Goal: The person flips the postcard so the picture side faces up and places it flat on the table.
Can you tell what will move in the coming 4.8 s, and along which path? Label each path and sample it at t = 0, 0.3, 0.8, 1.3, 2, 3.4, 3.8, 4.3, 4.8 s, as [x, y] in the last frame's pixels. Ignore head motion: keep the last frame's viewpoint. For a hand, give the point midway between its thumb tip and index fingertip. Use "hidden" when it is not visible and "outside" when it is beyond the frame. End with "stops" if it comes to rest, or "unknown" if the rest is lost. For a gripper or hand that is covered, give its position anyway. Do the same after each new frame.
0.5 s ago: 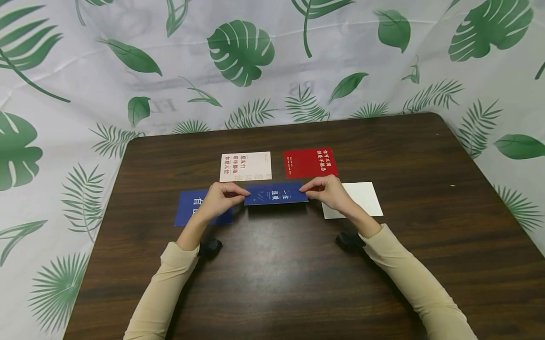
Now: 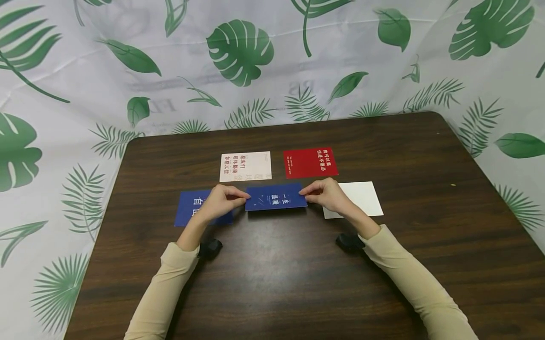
left hand: [250, 199] [252, 201] [252, 202] [253, 204] [256, 202] [325, 190] stops
right hand: [305, 196] [305, 198] [303, 199] [303, 200] [303, 198] [351, 184] [365, 186] [369, 188] [373, 189]

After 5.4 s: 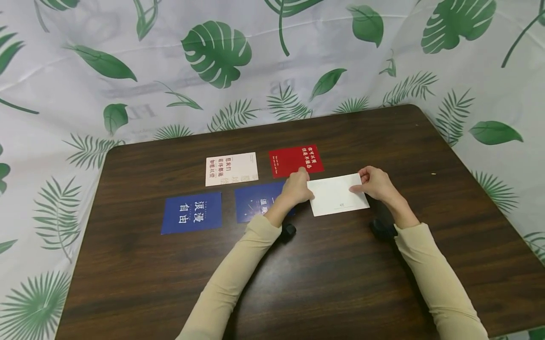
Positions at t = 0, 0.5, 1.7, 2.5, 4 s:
red postcard with white back: [338, 195] [337, 188] [338, 177] [338, 176] [338, 190]
left hand: [314, 188] [314, 186] [313, 177] [314, 176] [315, 197]
right hand: [358, 184] [364, 179] [367, 171] [366, 172] [361, 190]

